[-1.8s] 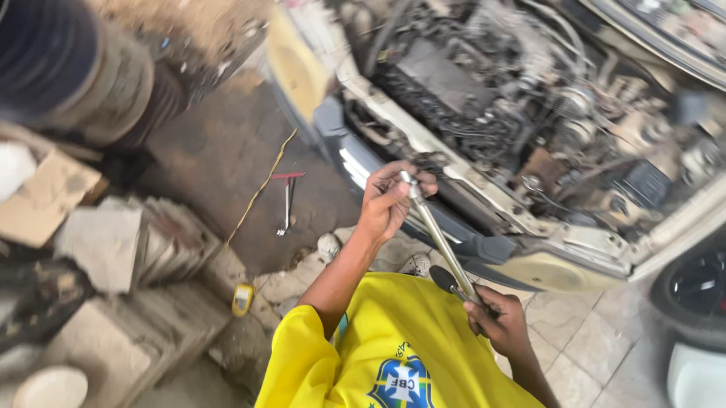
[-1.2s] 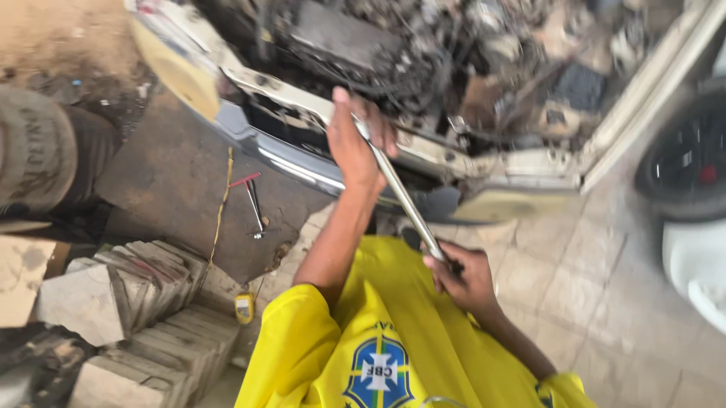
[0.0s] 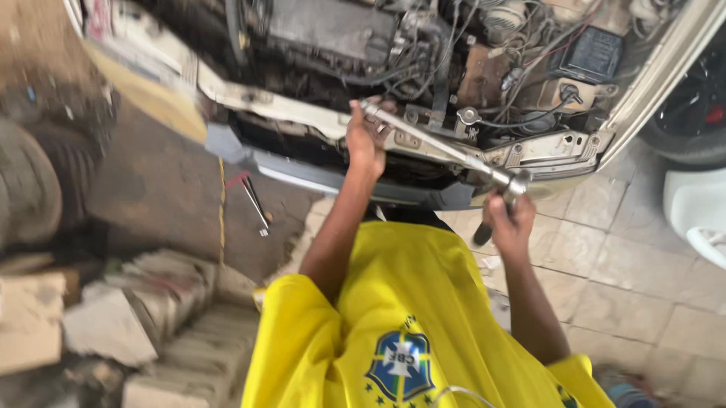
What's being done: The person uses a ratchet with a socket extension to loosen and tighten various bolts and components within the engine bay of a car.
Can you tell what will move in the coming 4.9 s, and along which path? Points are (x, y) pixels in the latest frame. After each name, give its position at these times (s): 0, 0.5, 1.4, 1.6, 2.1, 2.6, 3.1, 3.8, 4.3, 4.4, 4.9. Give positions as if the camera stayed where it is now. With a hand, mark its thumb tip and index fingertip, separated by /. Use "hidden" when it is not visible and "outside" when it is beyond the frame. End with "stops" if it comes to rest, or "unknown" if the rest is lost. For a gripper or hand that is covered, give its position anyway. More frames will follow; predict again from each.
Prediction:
chrome ratchet with socket extension: (465, 160) (462, 80) (407, 68) (413, 66) (414, 68) (408, 52) (411, 91) (411, 86) (380, 111) (398, 107) (401, 99)
left hand: (352, 103)/(376, 100) (316, 206)/(321, 202) (356, 131)/(352, 124) (400, 88)/(379, 57) (390, 45)/(386, 60) (394, 60)/(389, 63) (400, 57)/(394, 69) (395, 63)/(388, 73) (391, 61)/(381, 80) (391, 57)/(383, 75) (394, 54)/(384, 71)
right hand: (492, 198)/(489, 199) (448, 86)/(460, 83) (404, 77)/(413, 68) (422, 69)/(414, 51) (430, 68)/(439, 60) (438, 45)/(428, 14) (425, 103)/(426, 96) (432, 82)/(442, 62) (381, 147)/(398, 132) (407, 141)/(419, 126) (412, 127)/(419, 102)

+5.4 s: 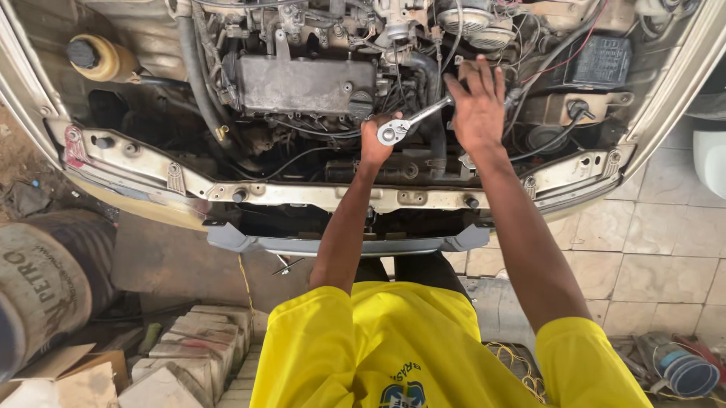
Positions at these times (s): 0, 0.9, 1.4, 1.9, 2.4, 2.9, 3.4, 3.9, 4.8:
chrome ratchet with socket extension: (424, 113) (414, 134) (416, 137) (415, 115) (425, 137) (399, 169) (419, 128) (403, 165) (399, 175)
left hand: (402, 116)/(397, 120) (397, 111)/(393, 123) (398, 111)/(390, 126) (398, 117)/(395, 118) (404, 121)/(397, 125) (389, 117)/(379, 134) (398, 127)/(393, 128) (397, 120)/(395, 123) (393, 123)/(383, 132)
right hand: (464, 106)/(448, 74) (402, 135)/(408, 124) (405, 150)/(418, 133) (440, 110)/(450, 79) (461, 149)/(455, 117) (416, 210)/(431, 194) (456, 128)/(449, 106) (411, 201)/(424, 193) (403, 220)/(417, 199)

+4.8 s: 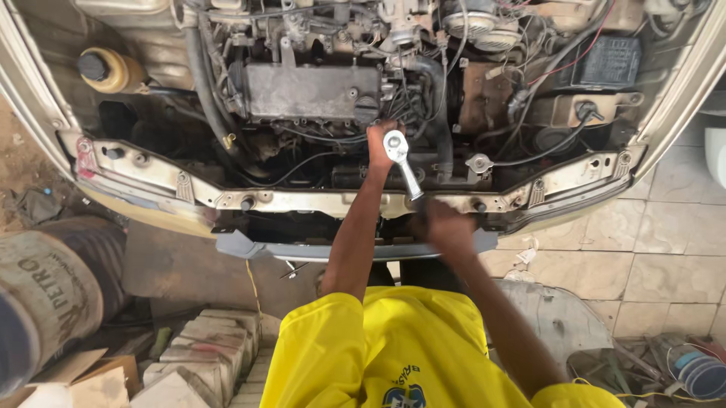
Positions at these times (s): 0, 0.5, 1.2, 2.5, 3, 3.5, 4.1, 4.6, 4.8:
chrome ratchet with socket extension: (408, 177) (416, 115) (433, 128) (416, 176) (424, 120) (399, 179) (423, 140) (427, 149) (419, 114)
right hand: (413, 221)/(426, 200) (455, 104)/(451, 73) (473, 131)/(474, 91) (421, 227)/(439, 218) (478, 111)/(472, 78) (402, 228)/(423, 207) (473, 147)/(476, 116) (479, 167)/(481, 134) (473, 98)/(468, 68)

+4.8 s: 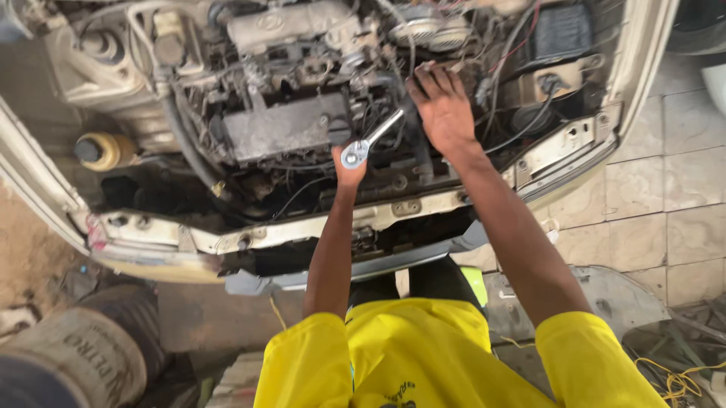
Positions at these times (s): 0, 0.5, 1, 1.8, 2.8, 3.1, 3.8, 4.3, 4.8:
chrome ratchet with socket extension: (381, 130) (371, 192) (389, 132) (402, 151) (391, 190) (389, 134) (388, 196) (402, 160) (379, 203)
left hand: (365, 145)/(360, 149) (370, 137)/(363, 150) (374, 143)/(371, 145) (379, 146)/(373, 155) (378, 142)/(364, 162) (376, 147)/(374, 146) (377, 142)/(367, 163) stops
right hand: (425, 108)/(412, 83) (382, 247)/(396, 222) (431, 114)/(426, 81) (452, 150)/(453, 113) (420, 229)/(426, 198) (425, 118)/(419, 88) (410, 252)/(417, 218) (445, 163)/(454, 126) (384, 255)/(403, 223)

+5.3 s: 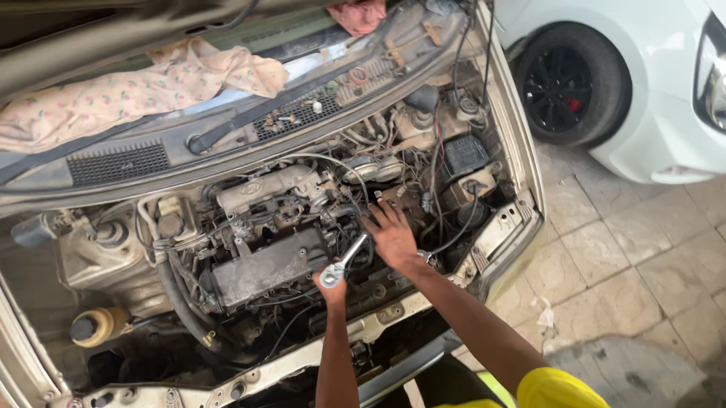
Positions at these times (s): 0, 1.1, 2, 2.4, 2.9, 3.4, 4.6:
chrome ratchet with socket extension: (352, 252) (347, 260) (342, 255) (357, 307) (360, 274) stops
right hand: (383, 236)/(366, 214) (375, 249)/(366, 224) (373, 229)/(359, 211) (388, 338)/(394, 319) (399, 280)/(397, 248) (387, 284)/(395, 254) (402, 271)/(404, 247)

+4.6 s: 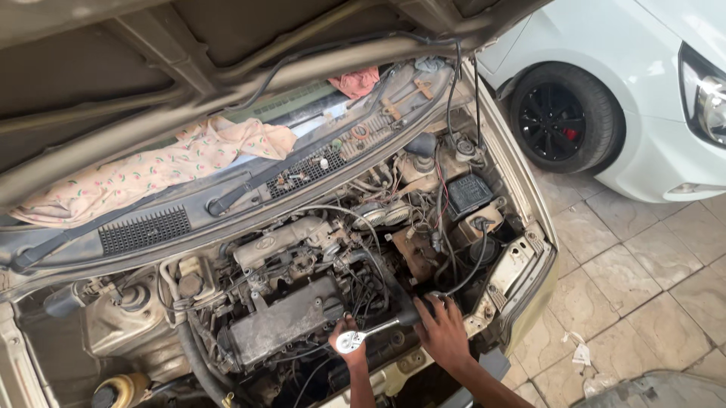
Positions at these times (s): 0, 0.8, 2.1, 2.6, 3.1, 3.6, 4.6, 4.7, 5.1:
chrome ratchet with socket extension: (379, 329) (365, 306) (369, 362) (366, 312) (377, 366) (373, 318) (382, 322) (386, 334) (386, 347)
right hand: (418, 324)/(418, 298) (386, 283)/(378, 270) (398, 396)/(389, 384) (391, 297)/(374, 273) (401, 395)/(405, 377) (399, 306)/(389, 286) (406, 313)/(402, 289) (413, 341)/(419, 319) (426, 371)/(418, 342)

